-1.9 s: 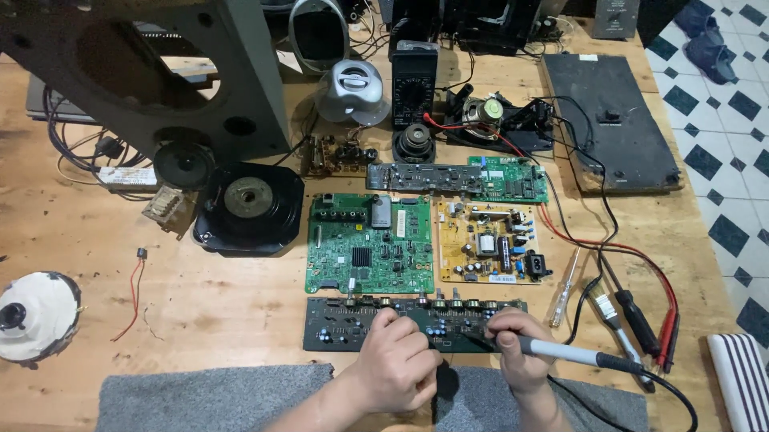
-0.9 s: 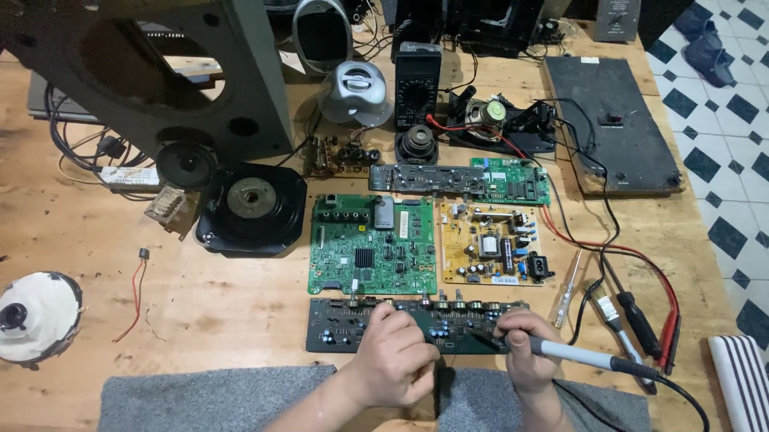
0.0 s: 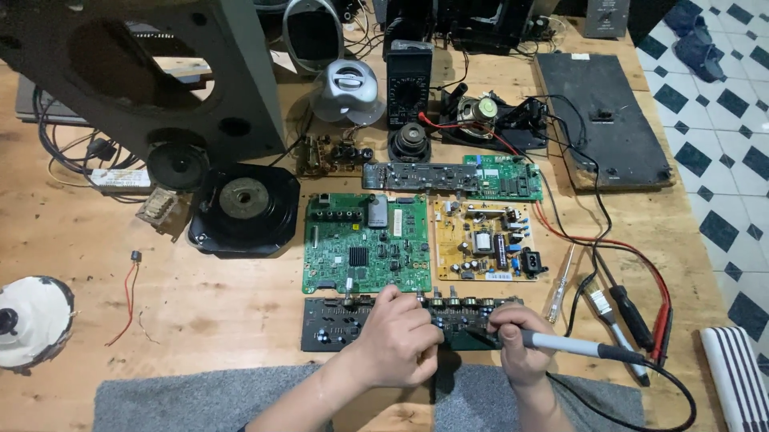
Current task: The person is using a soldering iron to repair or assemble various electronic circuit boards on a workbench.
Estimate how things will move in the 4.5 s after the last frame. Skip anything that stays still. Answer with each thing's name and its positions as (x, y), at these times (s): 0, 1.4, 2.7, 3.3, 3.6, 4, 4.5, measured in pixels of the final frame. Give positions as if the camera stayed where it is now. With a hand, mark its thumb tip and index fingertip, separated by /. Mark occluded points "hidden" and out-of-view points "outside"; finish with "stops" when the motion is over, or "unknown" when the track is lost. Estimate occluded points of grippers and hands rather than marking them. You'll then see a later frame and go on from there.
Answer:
grey soldering iron: (553, 342) (556, 340) (567, 339) (553, 344) (567, 340) (570, 333) (571, 317)
yellow solder wire spool: hidden hidden hidden hidden hidden (442, 322) (441, 276)
left hand: (429, 338)/(428, 345) (430, 344)/(431, 345) (434, 346)/(438, 346) (434, 344)/(440, 346) (434, 346)/(440, 346) (447, 314)/(448, 330) (450, 282)/(453, 291)
right hand: (505, 324)/(492, 321) (511, 322)/(496, 318) (521, 321)/(506, 318) (509, 325)/(495, 322) (521, 324)/(506, 321) (522, 316)/(506, 314) (527, 303)/(510, 305)

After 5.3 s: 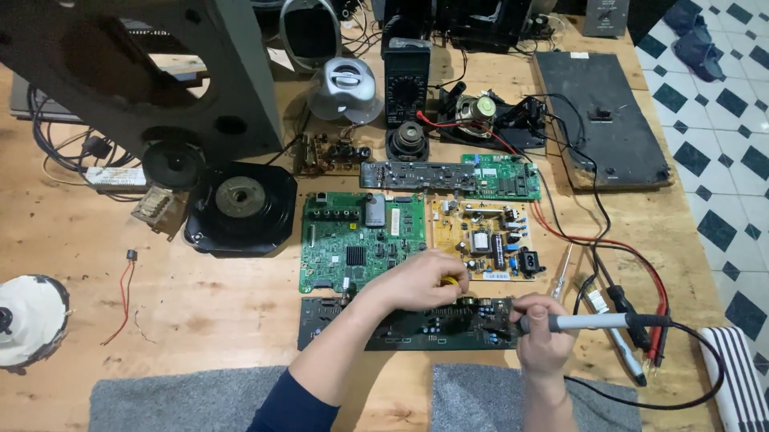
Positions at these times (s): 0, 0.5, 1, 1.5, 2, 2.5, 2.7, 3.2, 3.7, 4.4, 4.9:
yellow solder wire spool: (449, 281) (447, 279) (450, 279) (452, 288) (447, 285) (453, 289) (456, 294) (454, 292) (457, 296) (462, 301) hidden
left hand: (458, 287)/(461, 295) (457, 284)/(459, 291) (459, 284)/(463, 290) (459, 295)/(466, 299) (457, 295)/(462, 297) (464, 298)/(466, 300) (463, 299)/(464, 304) (459, 298)/(460, 302) (463, 302)/(463, 304) (472, 300)/(472, 305) (474, 307)/(473, 314)
right hand: (535, 308)/(518, 307) (529, 307)/(514, 307) (540, 311)/(521, 311) (523, 302)/(510, 304) (516, 316)/(511, 318) (538, 301)/(531, 306) (538, 299)/(533, 306) (531, 297)/(525, 302) stops

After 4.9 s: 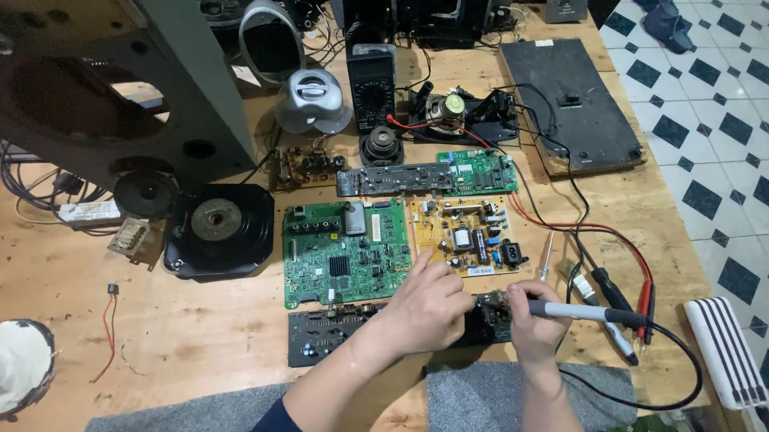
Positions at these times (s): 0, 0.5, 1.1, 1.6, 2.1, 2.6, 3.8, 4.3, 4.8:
grey soldering iron: (560, 310) (562, 313) (557, 310) (553, 311) (549, 310) (588, 362) (584, 359) stops
left hand: (455, 302)/(454, 309) (476, 332)/(473, 341) (471, 318)/(465, 340) (466, 336)/(459, 344) (463, 329)/(457, 337) (454, 318)/(457, 324) (456, 311)/(458, 317) stops
right hand: (512, 285)/(510, 292) (514, 286)/(512, 294) (509, 286)/(507, 292) (511, 294)/(510, 305) (506, 298)/(506, 305) (561, 344)/(545, 338) (552, 336)/(539, 334) (553, 336)/(540, 333) (547, 334)/(534, 330)

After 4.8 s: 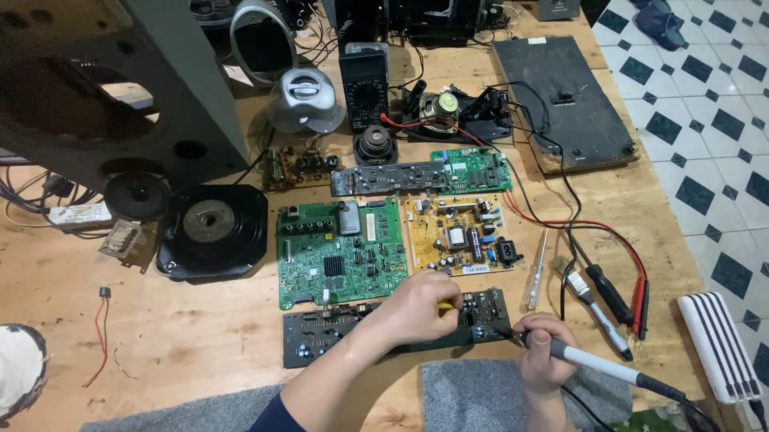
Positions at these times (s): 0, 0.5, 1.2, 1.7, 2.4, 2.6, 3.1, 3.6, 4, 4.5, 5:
grey soldering iron: (574, 354) (583, 359) (590, 361) (584, 353) (583, 353) (593, 357) (579, 353) (586, 360) (583, 360) (545, 382) (575, 368)
yellow solder wire spool: (446, 306) (446, 308) (445, 301) (460, 278) (461, 282) (463, 287) (462, 289) (461, 291) (464, 293) (463, 292) (456, 288)
left hand: (450, 308)/(454, 313) (451, 309)/(456, 316) (454, 303)/(457, 308) (467, 283)/(468, 287) (467, 286)/(468, 292) (468, 291)/(469, 297) (481, 307)/(473, 318) (463, 290)/(465, 299) (469, 294)/(469, 302) (469, 295)/(470, 301) (461, 293)/(462, 299)
right hand: (541, 330)/(529, 327) (551, 334)/(535, 331) (566, 337)/(552, 330) (553, 322)/(541, 315) (548, 323)/(539, 319) (566, 330)/(553, 326) (551, 326)/(541, 324) (563, 336)/(545, 328) (559, 337)/(542, 326) (513, 353)/(508, 341) (546, 343)/(533, 331)

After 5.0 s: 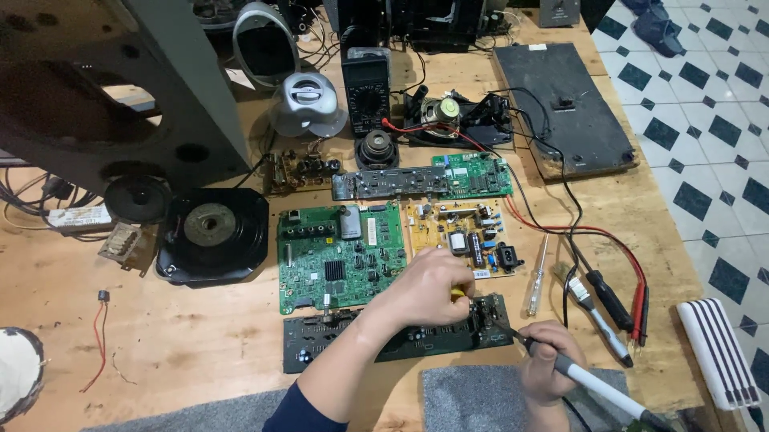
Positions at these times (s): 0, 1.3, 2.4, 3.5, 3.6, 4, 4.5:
grey soldering iron: (576, 372) (584, 367) (521, 393) (497, 391) stops
yellow solder wire spool: (458, 292) (469, 297) (347, 393) (363, 394) stops
left hand: (462, 297)/(463, 303) (478, 299)/(478, 305) (362, 382)/(364, 384) (375, 386)/(382, 388) stops
right hand: (547, 348)/(533, 335) (562, 338)/(548, 331) (494, 378)/(478, 367) (467, 373)/(452, 364) stops

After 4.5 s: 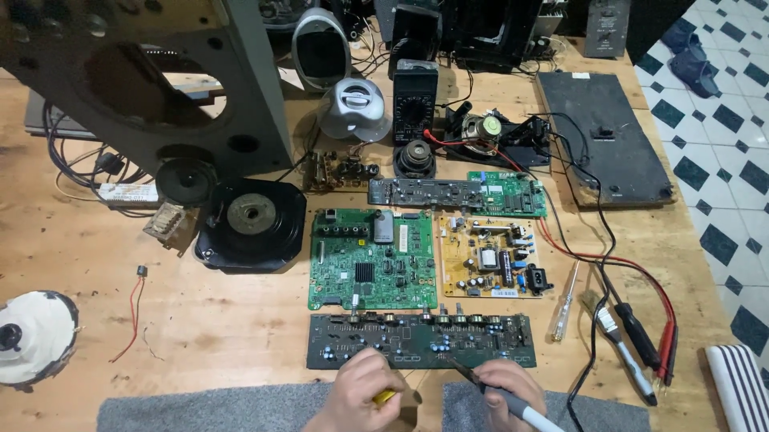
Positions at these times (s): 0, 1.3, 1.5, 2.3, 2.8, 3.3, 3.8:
grey soldering iron: (518, 407) (520, 406) (520, 406) (522, 406) (580, 406) (566, 386) (557, 389)
yellow solder wire spool: (383, 396) (383, 393) (384, 393) (386, 395) (394, 401) (427, 401) (445, 424)
left hand: (396, 386)/(400, 392) (399, 383)/(401, 386) (399, 383)/(402, 386) (398, 383)/(402, 389) (413, 394)/(414, 396) (445, 390)/(444, 394) (468, 416)/(461, 418)
right hand: (491, 384)/(478, 376) (491, 384)/(477, 374) (492, 384)/(475, 375) (491, 383)/(473, 373) (558, 386)/(536, 368) (534, 359)/(517, 353) (524, 363)/(507, 356)

